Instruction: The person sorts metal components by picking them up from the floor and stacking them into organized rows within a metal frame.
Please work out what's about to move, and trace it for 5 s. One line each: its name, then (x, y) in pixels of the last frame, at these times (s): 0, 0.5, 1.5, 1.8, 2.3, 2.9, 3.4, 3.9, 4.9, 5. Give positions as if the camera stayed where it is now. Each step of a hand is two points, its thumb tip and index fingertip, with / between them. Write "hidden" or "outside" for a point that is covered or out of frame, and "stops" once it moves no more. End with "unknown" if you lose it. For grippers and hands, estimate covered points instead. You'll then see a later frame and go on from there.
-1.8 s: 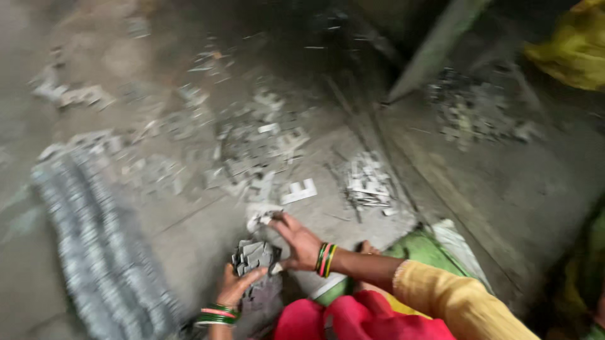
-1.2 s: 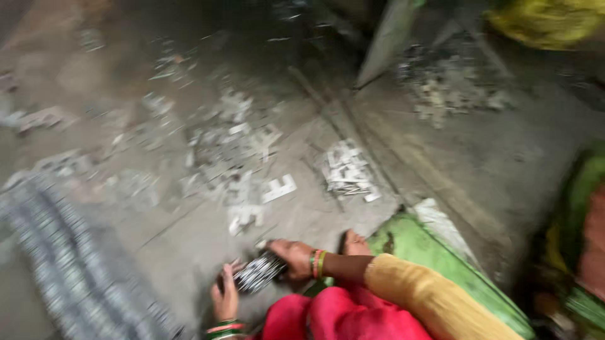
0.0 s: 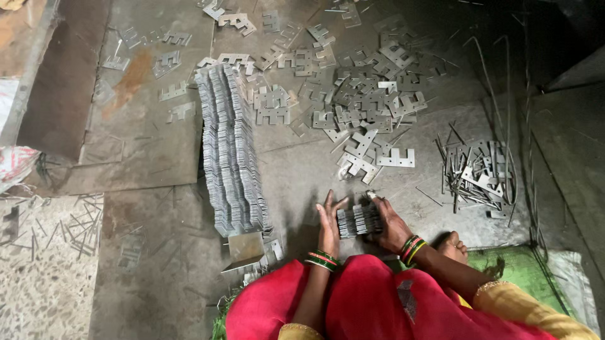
thick bundle of E-shaped metal plates: (359, 221) (360, 222) (235, 241) (236, 238) (234, 244) (231, 241) (236, 244) hidden hidden hidden
pair of long hooked metal rods: (499, 111) (499, 111) (499, 111) (499, 111) (499, 111) (499, 111) (499, 111) (499, 111) (423, 119) (368, 107)
left hand: (316, 205)/(332, 188) (340, 212)/(332, 201) (218, 237)/(193, 225) (206, 237)/(204, 226) (190, 236)/(203, 220) (192, 237)/(198, 223) (206, 232)/(200, 223) (275, 228)/(265, 215) (319, 229)/(314, 223) (315, 228)/(311, 222)
right hand: (370, 237)/(373, 196) (375, 238)/(378, 197) (257, 254)/(249, 215) (263, 253)/(255, 216) (268, 259)/(260, 217) (263, 256)/(261, 223) (262, 249)/(253, 229) (366, 167)/(367, 153) (438, 148)/(454, 136) (398, 135)/(405, 117)

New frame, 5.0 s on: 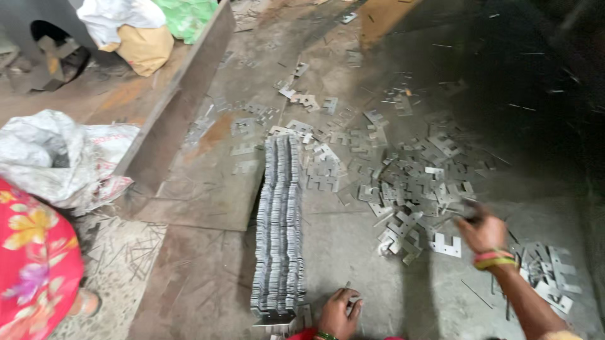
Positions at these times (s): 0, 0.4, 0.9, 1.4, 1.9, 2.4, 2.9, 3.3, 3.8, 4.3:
pair of long hooked metal rods: (425, 189) (317, 141) (397, 174) (351, 147) (372, 169) (390, 184) (354, 168) (436, 224) (389, 213) (428, 209)
left hand: (361, 303)/(356, 295) (350, 295)/(347, 292) (355, 293)/(351, 288) (350, 295)/(347, 286) (354, 294)/(350, 289) (354, 292)/(351, 288) (355, 296)/(353, 292) (359, 300)/(355, 295) (359, 302)/(355, 297) (364, 305)/(359, 299)
right hand: (457, 221)/(465, 204) (339, 163)/(345, 152) (433, 216)/(440, 209) (367, 171)/(374, 162) (394, 195)/(398, 181) (432, 231)/(437, 215) (390, 208)/(392, 196) (481, 266)/(487, 255) (456, 248)/(450, 234) (504, 246)/(503, 234)

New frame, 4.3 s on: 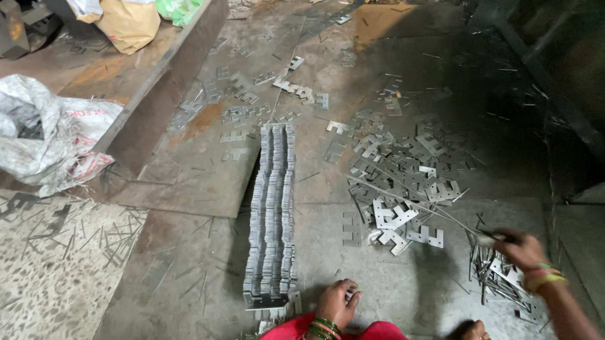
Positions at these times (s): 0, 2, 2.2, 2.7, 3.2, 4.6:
pair of long hooked metal rods: (421, 205) (450, 237) (426, 207) (445, 246) (484, 153) (437, 246)
right hand: (491, 240)/(489, 230) (493, 292)/(502, 283) (467, 262)/(480, 253) (516, 302)/(512, 283) (487, 194)/(497, 187) (491, 295)/(492, 278)

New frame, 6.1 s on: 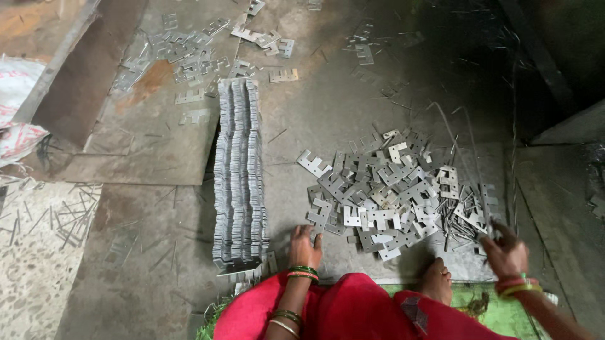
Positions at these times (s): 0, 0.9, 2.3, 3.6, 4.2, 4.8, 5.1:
small stack of E-shaped metal plates: hidden hidden (322, 235) (307, 238) (322, 235) (337, 236) (336, 237)
left hand: (320, 235)/(313, 228) (326, 223)/(324, 218) (325, 229)/(323, 220) (288, 228)/(302, 221) (288, 226)/(319, 219) (306, 224)/(343, 219) (307, 222)/(341, 220)
right hand: (481, 238)/(494, 224) (382, 219)/(375, 213) (389, 195)/(390, 187) (343, 204)/(337, 193) (402, 219)/(396, 215) (428, 188)/(424, 180) (396, 192)/(385, 180)

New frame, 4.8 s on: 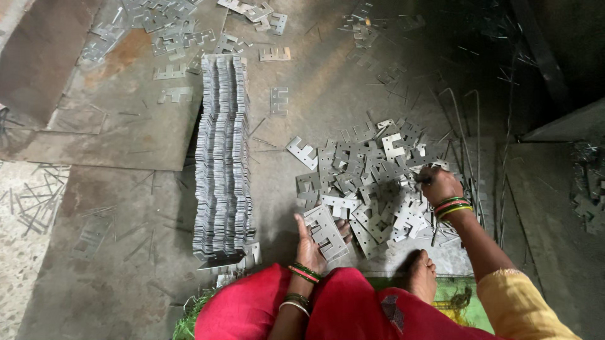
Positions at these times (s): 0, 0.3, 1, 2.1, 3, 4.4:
left hand: (293, 218)/(332, 215) (294, 217)/(330, 216) (292, 216)/(325, 216) (301, 216)/(323, 215) (299, 217)/(323, 214) (303, 214)/(318, 216)
right hand: (421, 187)/(418, 177) (389, 190)/(379, 176) (383, 200)/(369, 189) (404, 218)/(399, 212) (376, 227)/(380, 212) (374, 210)/(363, 191)

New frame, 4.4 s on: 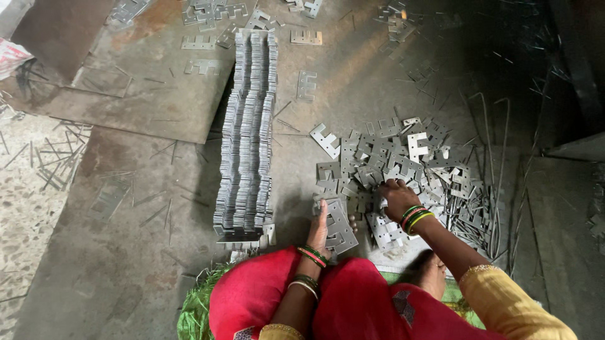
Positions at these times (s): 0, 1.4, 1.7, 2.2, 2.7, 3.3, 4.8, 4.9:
left hand: (321, 202)/(334, 206) (335, 211)/(349, 216) (337, 209)/(346, 211) (338, 211)/(349, 216) (348, 217)/(353, 215) (345, 217)/(350, 215) (337, 208)/(342, 207) (336, 210)/(344, 210)
right hand: (390, 208)/(380, 188) (420, 215)/(423, 196) (418, 209)/(412, 200) (407, 212)/(401, 194) (420, 212)/(429, 209) (461, 212)/(482, 204) (392, 232)/(392, 227) (386, 237)/(393, 229)

